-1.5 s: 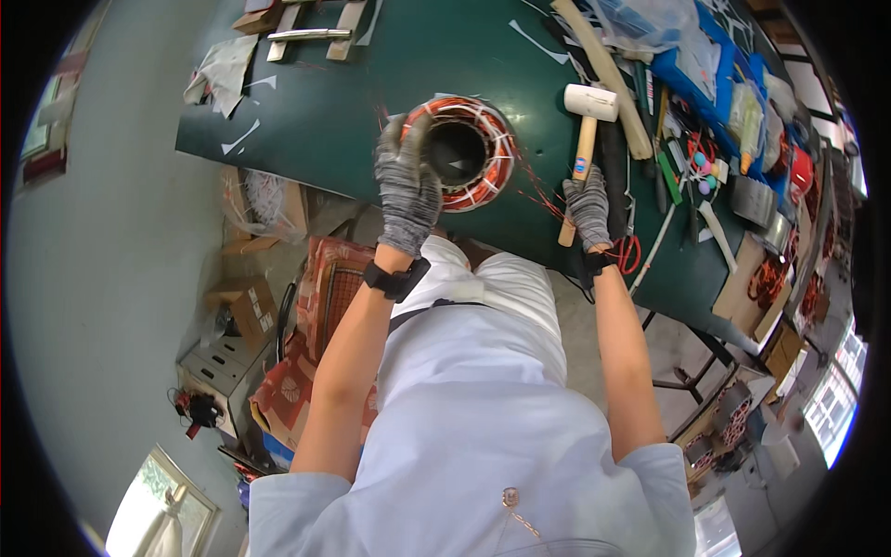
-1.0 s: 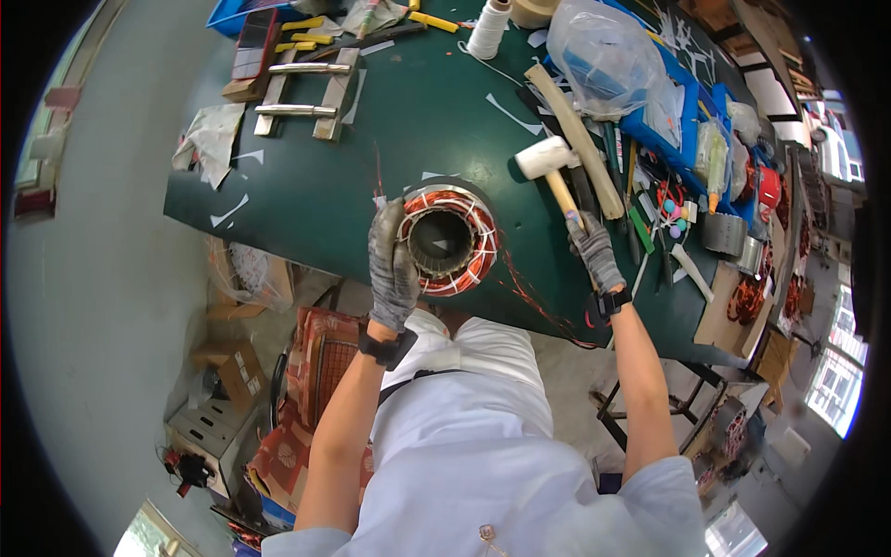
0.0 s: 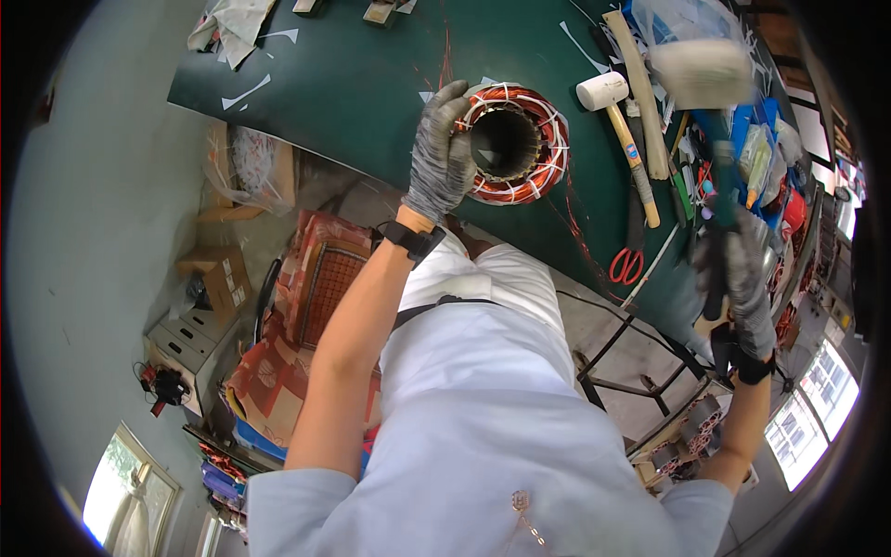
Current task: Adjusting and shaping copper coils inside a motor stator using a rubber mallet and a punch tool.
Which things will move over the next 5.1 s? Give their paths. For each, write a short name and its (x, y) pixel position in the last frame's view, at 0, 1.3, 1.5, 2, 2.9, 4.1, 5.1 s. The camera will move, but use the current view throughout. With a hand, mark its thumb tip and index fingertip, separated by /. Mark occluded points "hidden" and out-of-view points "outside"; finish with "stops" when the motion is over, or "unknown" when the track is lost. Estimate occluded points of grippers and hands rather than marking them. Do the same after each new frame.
rubber mallet with green handle: (721, 160) (575, 195) hidden hidden (602, 249) (581, 168) (581, 168)
flat bamboo stick: (642, 92) (642, 92) (642, 92) (642, 92) (642, 92) (665, 145) (736, 188)
left hand: (468, 131)/(471, 103) (477, 130)/(484, 118) (482, 142)/(485, 126) (487, 141)/(495, 123) (481, 137)/(502, 120) (442, 123)/(433, 103) (461, 155)/(433, 130)
right hand: (720, 228)/(707, 204) (619, 270)/(620, 232) (656, 278)/(657, 246) (688, 96)/(658, 71) (598, 278)/(613, 264) (645, 204)/(665, 178) (671, 264)/(678, 218)

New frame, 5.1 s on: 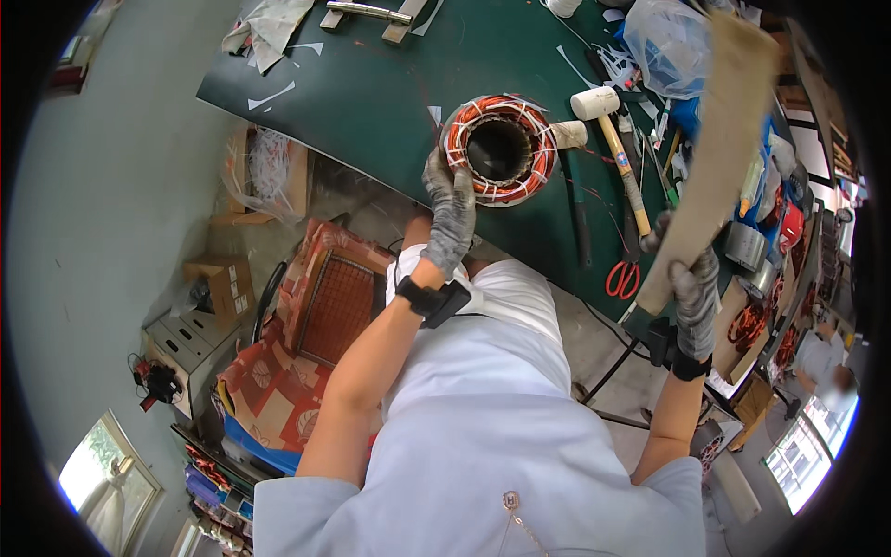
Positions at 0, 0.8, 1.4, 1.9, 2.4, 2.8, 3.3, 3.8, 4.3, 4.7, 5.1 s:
motor stator with copper coils: (498, 150) (494, 155) (501, 150) (483, 153) (489, 156) (483, 163) (495, 158) (490, 159) (505, 161) (488, 156) (498, 155)
flat bamboo stick: (716, 174) (541, 160) (550, 199) (628, 284) (626, 216) (660, 255) (598, 220) (553, 215) (621, 220) (614, 242) (614, 214)
left hand: (462, 163)/(438, 141) (433, 129)/(443, 115) (387, 157)/(398, 129) (553, 168)/(570, 130) (422, 76)/(432, 52) (543, 171)/(568, 154) (507, 128)/(521, 107) (492, 122)/(491, 97) (485, 162)/(472, 97) (521, 209)/(582, 181) (532, 210)/(550, 194)
right hand: (660, 257)/(665, 214) (551, 234)/(565, 177) (551, 258)/(572, 227) (599, 303)/(603, 290) (621, 227)/(599, 229) (655, 273)/(626, 259) (596, 234)/(577, 234) (560, 234)/(552, 224) (614, 226)/(594, 226) (609, 248)/(591, 252) (617, 228)/(603, 225)

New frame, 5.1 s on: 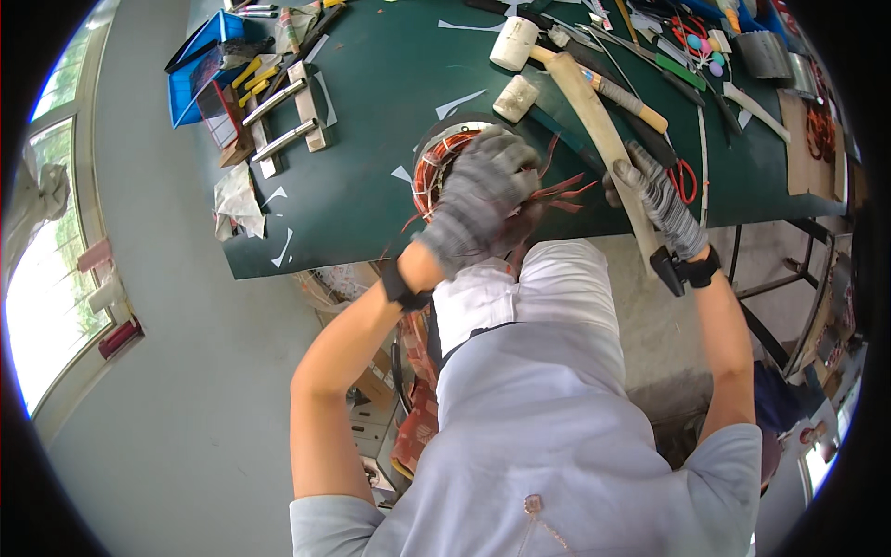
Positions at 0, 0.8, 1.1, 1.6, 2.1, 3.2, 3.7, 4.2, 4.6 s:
flat bamboo stick: (610, 146) (522, 48) (476, 46) (575, 142) (551, 184) (614, 118) stops
left hand: (527, 208)/(531, 183) (484, 232)/(507, 196) (481, 233)/(503, 197) (491, 203)/(484, 166) (453, 175)/(441, 160) (460, 128)/(445, 104) (441, 118)/(447, 106) (470, 128)/(490, 110) (468, 132)/(484, 115)
right hand: (623, 157)/(615, 153) (547, 70)/(540, 76) (495, 79)/(509, 73) (578, 143)/(582, 159) (548, 189)/(556, 176) (483, 177)/(480, 129) (568, 217)/(566, 219) (528, 130)/(531, 109) (513, 136)/(511, 117)

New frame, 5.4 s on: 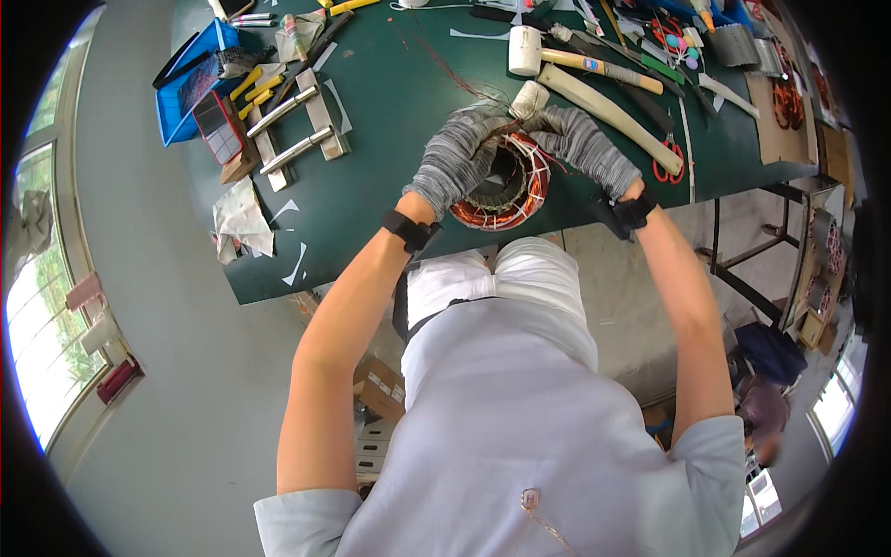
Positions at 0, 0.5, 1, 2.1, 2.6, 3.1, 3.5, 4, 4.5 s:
motor stator with copper coils: (498, 178) (490, 172) (487, 182) (475, 174) (471, 191) (474, 174) (482, 169) stops
small red marker pen: hidden hidden hidden hidden hidden (605, 53) (567, 184) (542, 205) (543, 203)
left hand: (492, 144)/(510, 123) (384, 158)/(398, 141) (253, 217)/(269, 183) (505, 214)/(479, 185) (512, 221)/(492, 200) (521, 200)/(499, 181) (532, 207)/(492, 171) (511, 215)/(480, 185) (511, 216)/(482, 189)
right hand: (532, 140)/(526, 133) (542, 147)/(552, 114) (707, 204)/(692, 218) (612, 86)/(614, 84) outside (610, 73)/(598, 55) (565, 172)/(560, 203) (534, 190)/(531, 218) (537, 185)/(534, 216)

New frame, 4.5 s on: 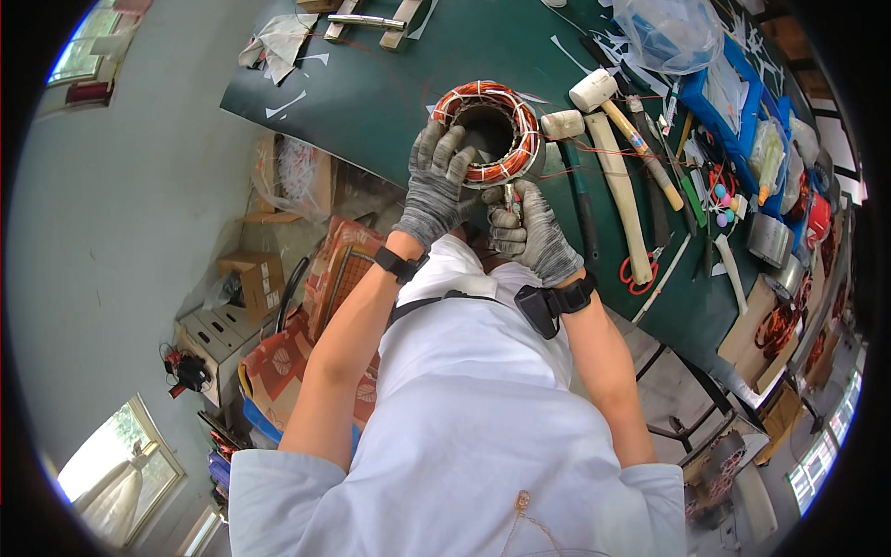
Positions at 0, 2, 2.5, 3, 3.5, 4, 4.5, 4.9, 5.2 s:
motor stator with copper coils: (486, 135) (501, 141) (501, 143) (500, 132) (492, 138) (497, 147) (501, 146) (499, 136) (506, 149)
left hand: (477, 196)/(472, 149) (451, 143)/(475, 115) (451, 145)/(475, 121) (502, 89)/(517, 59) (504, 111)/(528, 94) (447, 158)/(481, 131) (459, 158)/(498, 148) (440, 121)/(453, 103) (511, 123)/(531, 84)
right hand: (518, 182)/(495, 201) (577, 483)/(577, 474) (498, 385)/(515, 381) (461, 184)/(501, 192) (530, 161)/(545, 155) (580, 486)/(580, 482) (547, 487)/(549, 483) (495, 347)/(508, 345) (491, 215)/(539, 212)

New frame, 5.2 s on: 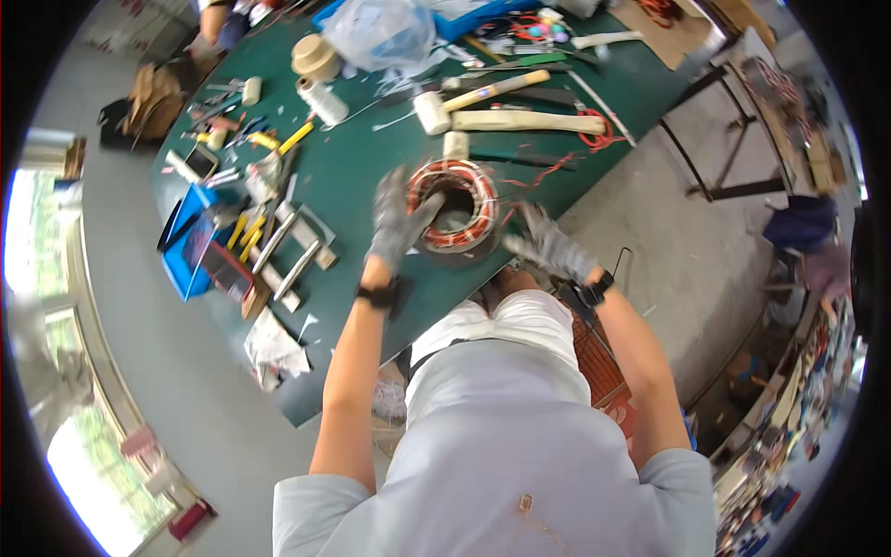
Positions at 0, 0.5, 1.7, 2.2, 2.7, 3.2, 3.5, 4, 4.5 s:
motor stator with copper coils: (454, 207) (446, 210) (435, 214) (439, 213) (454, 211) stops
left hand: (433, 195)/(405, 166) (284, 244)/(289, 234) (470, 255)/(442, 227) (445, 263)/(424, 236) (488, 279)/(473, 269) (520, 298)/(514, 292) (491, 253)/(505, 241) (484, 296)/(489, 293) (487, 285)/(486, 276)
right hand: (504, 241)/(514, 199) (608, 165)/(609, 178) (594, 217)/(590, 221) (558, 241)/(549, 251) (530, 236)/(519, 234) (510, 266)/(500, 275) (562, 278)/(540, 273) (586, 126)/(589, 102) (583, 118)/(576, 88)

